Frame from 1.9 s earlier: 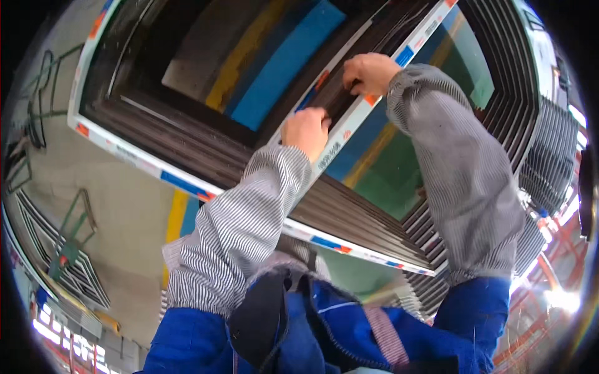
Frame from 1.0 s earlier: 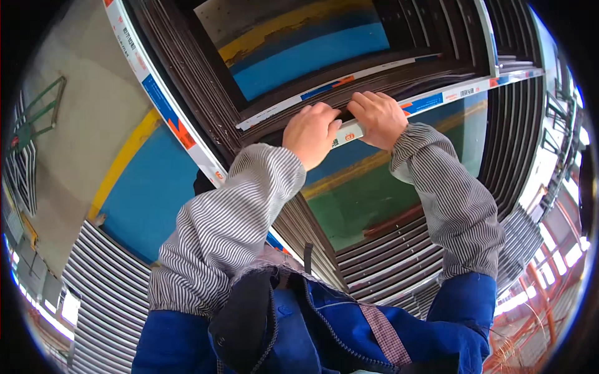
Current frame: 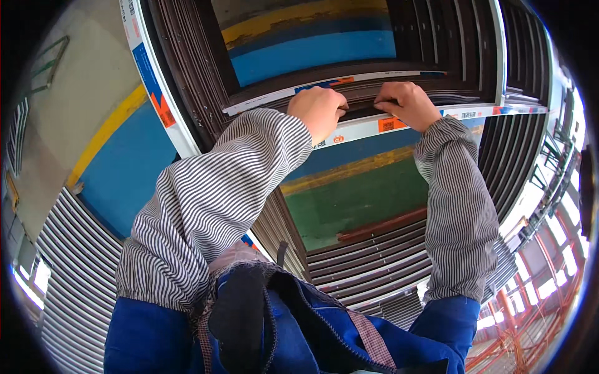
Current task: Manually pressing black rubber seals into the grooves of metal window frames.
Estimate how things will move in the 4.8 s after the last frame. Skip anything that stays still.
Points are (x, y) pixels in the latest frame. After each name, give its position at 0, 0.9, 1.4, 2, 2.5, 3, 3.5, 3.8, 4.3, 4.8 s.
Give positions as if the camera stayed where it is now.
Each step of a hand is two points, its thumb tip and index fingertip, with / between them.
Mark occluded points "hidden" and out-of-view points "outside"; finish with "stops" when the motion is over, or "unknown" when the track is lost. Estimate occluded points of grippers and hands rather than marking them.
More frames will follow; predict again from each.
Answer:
black rubber seal strip: (363, 111) (350, 119) (328, 120) (310, 125) (281, 132) (262, 138) (318, 124) (325, 121) (327, 120) (307, 127)
left hand: (341, 113)/(341, 109) (342, 140)/(341, 119) (308, 132)/(308, 118) (277, 129)/(279, 121) (266, 136)/(268, 129) (232, 148)/(237, 134) (236, 163)/(235, 157) (241, 166)/(241, 156) (245, 160)/(244, 155) (230, 167)/(228, 159)
right hand: (377, 106)/(378, 102) (360, 139)/(353, 114) (347, 141)/(342, 115) (332, 147)/(328, 121) (301, 154)/(293, 129) (293, 160)/(281, 137) (265, 158)/(255, 147) (268, 162)/(257, 149) (272, 163)/(260, 148) (255, 168)/(240, 151)

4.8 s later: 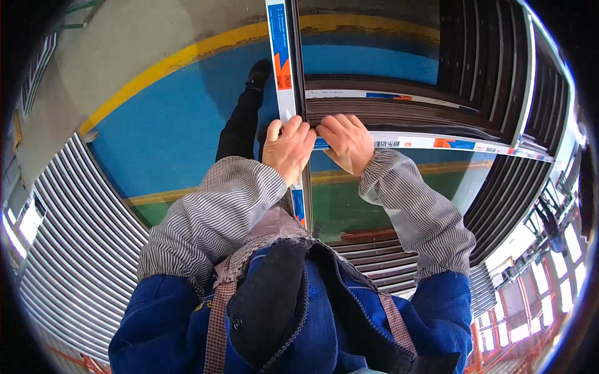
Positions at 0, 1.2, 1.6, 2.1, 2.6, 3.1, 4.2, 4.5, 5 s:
black rubber seal strip: (384, 128) (377, 128) (379, 126) (404, 128) (399, 129) (409, 128) (417, 134) (431, 136) (436, 134)
left hand: (308, 143)/(308, 135) (277, 133)/(275, 104) (277, 123)/(275, 95) (325, 152)/(329, 123) (327, 150)/(332, 129) (324, 149)/(337, 129) (392, 159)/(396, 129) (419, 154)/(424, 135) (424, 135)/(420, 129)
right hand: (327, 149)/(320, 131) (315, 150)/(302, 119) (312, 147)/(298, 126) (350, 144)/(352, 123) (347, 147)/(345, 130) (352, 145)/(348, 132) (428, 153)/(433, 129) (437, 148)/(438, 135) (449, 138)/(448, 127)

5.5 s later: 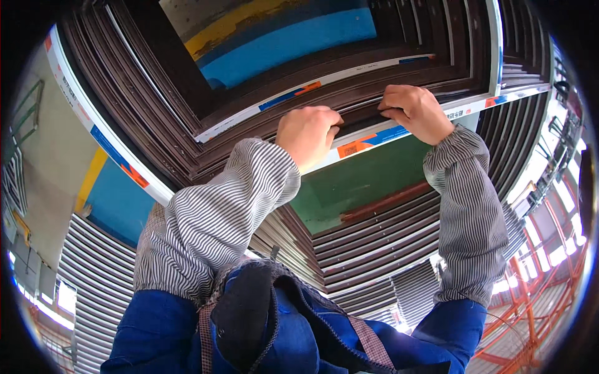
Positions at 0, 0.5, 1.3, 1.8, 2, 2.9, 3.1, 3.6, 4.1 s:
black rubber seal strip: (360, 122) (366, 124) (357, 121) (329, 130) (334, 131) (422, 98) (424, 102) (426, 107) (434, 101)
left hand: (337, 129)/(335, 124) (360, 156)/(344, 129) (351, 152)/(349, 132) (319, 165)/(319, 139) (329, 160)/(324, 133) (412, 102)/(409, 98) (415, 103)/(412, 98) (412, 124)/(412, 104) (418, 123)/(418, 104)
right hand: (387, 111)/(387, 106) (387, 113)/(387, 108) (356, 114)/(366, 118) (329, 132)/(341, 132) (344, 122)/(349, 124) (433, 94)/(431, 87) (435, 98)/(435, 91) (425, 85)/(426, 88) (448, 82)/(446, 86)

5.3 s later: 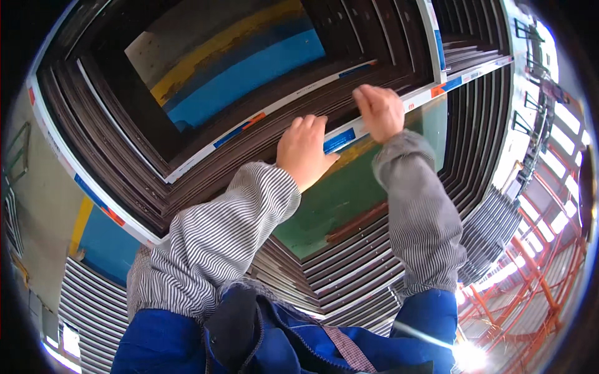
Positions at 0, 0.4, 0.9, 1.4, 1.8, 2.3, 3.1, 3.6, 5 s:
black rubber seal strip: (341, 122) (331, 130) (303, 140) (319, 134) (316, 139) (238, 184) (314, 134) (314, 139) (381, 96)
left hand: (334, 154)/(324, 119) (328, 152)/(328, 129) (305, 168)/(294, 141) (320, 160)/(313, 137) (315, 164)/(311, 135) (198, 240)/(184, 210) (240, 207)/(230, 182) (274, 188)/(265, 157) (365, 128)/(371, 94)
right hand: (359, 91)/(365, 96) (327, 111)/(332, 113) (306, 122)/(311, 123) (321, 115)/(322, 114) (314, 114)/(319, 117) (266, 150)/(274, 151) (247, 167)/(260, 165) (400, 74)/(401, 79) (413, 71)/(410, 80)

